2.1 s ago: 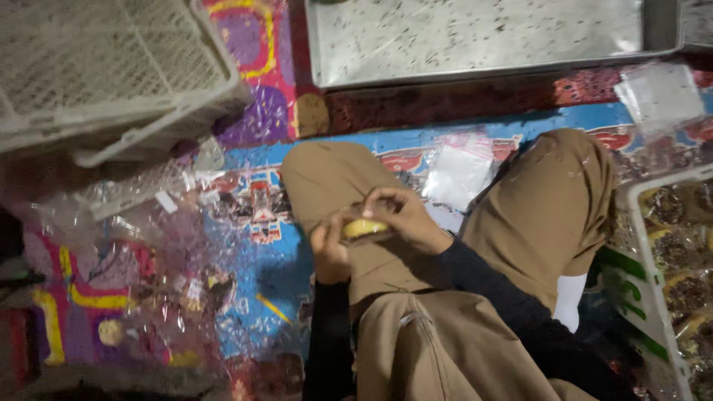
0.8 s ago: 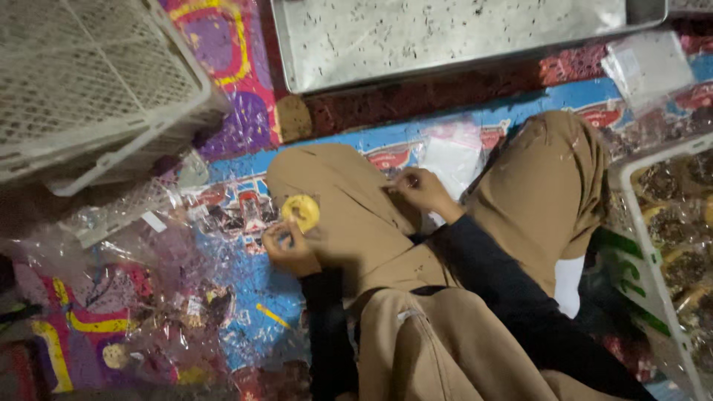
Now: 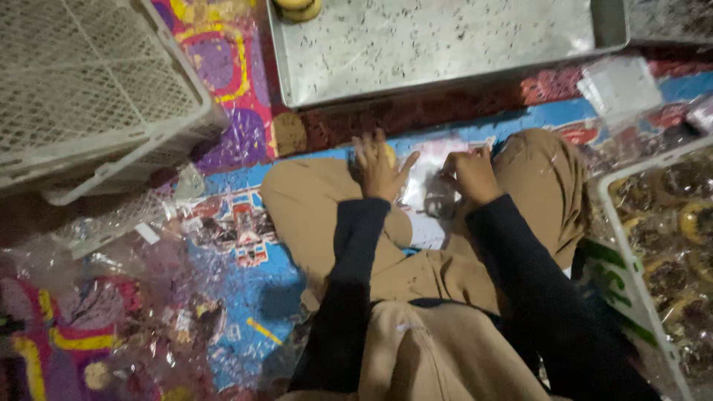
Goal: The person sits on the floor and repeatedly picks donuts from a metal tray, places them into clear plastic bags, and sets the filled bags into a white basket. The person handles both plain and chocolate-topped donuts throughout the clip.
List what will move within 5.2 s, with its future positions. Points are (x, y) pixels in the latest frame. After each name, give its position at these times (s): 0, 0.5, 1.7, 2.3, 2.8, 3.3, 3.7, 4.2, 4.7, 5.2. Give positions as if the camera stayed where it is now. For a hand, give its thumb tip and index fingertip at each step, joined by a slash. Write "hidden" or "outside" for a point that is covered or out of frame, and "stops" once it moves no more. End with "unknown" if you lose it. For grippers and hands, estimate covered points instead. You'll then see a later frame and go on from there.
chocolate sprinkle donut: hidden hidden (372, 168) (484, 287) (450, 253) (421, 225) (355, 217) (388, 171) stops
clear plastic bag: (441, 196) (433, 119) (371, 158) (482, 274) (507, 281) (420, 208) (355, 219) (388, 172) stops
clear plastic bag: hidden hidden hidden hidden hidden hidden hidden (463, 178) (464, 157) (310, 190)
left hand: (418, 158)/(386, 128) (427, 187)/(416, 151) (341, 161)/(347, 118) (474, 204)/(471, 199) (488, 238)/(491, 223) (382, 170)/(380, 161) (331, 214)/(326, 219) (391, 176)/(379, 170) (461, 190)/(471, 181) (287, 181)/(296, 173)
right hand: (441, 177)/(448, 171) (407, 169)/(432, 111) (398, 195)/(406, 150) (504, 228)/(507, 214) (499, 211)/(509, 201) (437, 199)/(418, 156) (374, 212)/(377, 224) (450, 186)/(451, 183) (458, 187)/(456, 163) (320, 57)/(342, 20)

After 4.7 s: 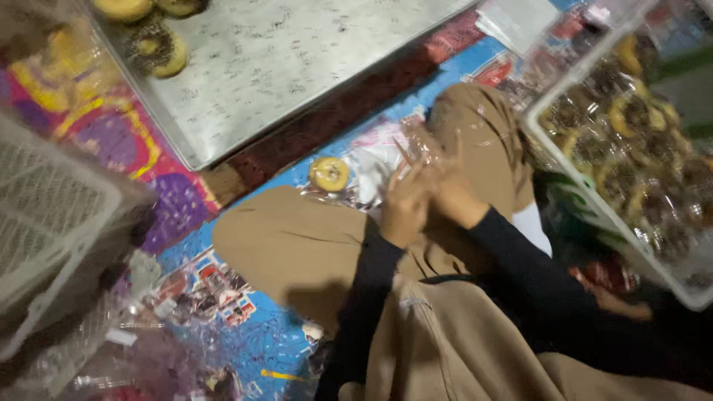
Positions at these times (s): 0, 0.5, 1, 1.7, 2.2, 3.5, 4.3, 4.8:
chocolate sprinkle donut: (158, 49) (158, 49) (268, 169) (387, 271) (428, 298) (322, 208) (340, 174) hidden
clear plastic bag: (417, 150) (273, 216) (289, 190) (363, 220) (404, 229) (322, 207) (340, 174) hidden
clear plastic bag: hidden hidden hidden hidden hidden hidden (409, 163) (322, 172)
left hand: (420, 185)/(428, 174) (245, 213)/(252, 202) (257, 198)/(267, 183) (346, 208)/(326, 187) (400, 251)/(391, 251) (283, 207)/(281, 216) (397, 174)/(379, 162) (280, 170)/(291, 144)
right hand: (418, 180)/(410, 156) (242, 79)/(255, 35) (326, 170)/(327, 128) (378, 242)/(370, 232) (413, 246)/(409, 237) (335, 189)/(335, 190) (418, 181)/(416, 178) (363, 159)/(345, 142)

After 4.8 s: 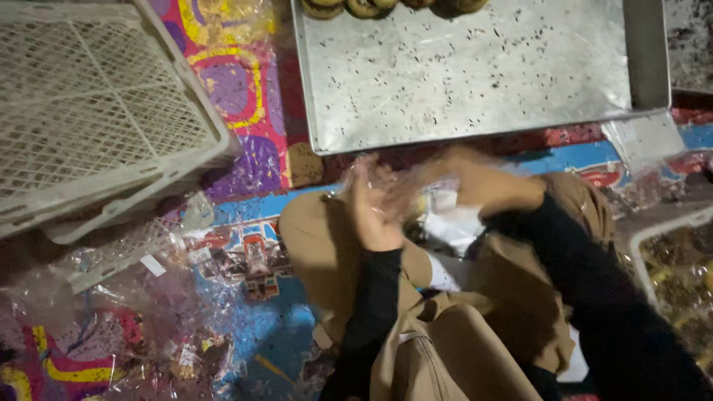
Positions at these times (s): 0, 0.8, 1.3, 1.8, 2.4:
chocolate sprinkle donut: hidden (423, 245) (401, 223) (499, 297) (415, 279)
clear plastic bag: (390, 192) (373, 216) (409, 246) (487, 314) (437, 274)
left hand: (354, 179)/(367, 158) (334, 202)/(346, 175) (389, 234)/(370, 201) (457, 314)/(455, 303) (402, 283)/(389, 274)
right hand: (432, 189)/(418, 169) (425, 267)/(439, 222) (441, 264)/(450, 249) (502, 326)/(496, 306) (477, 267)/(463, 209)

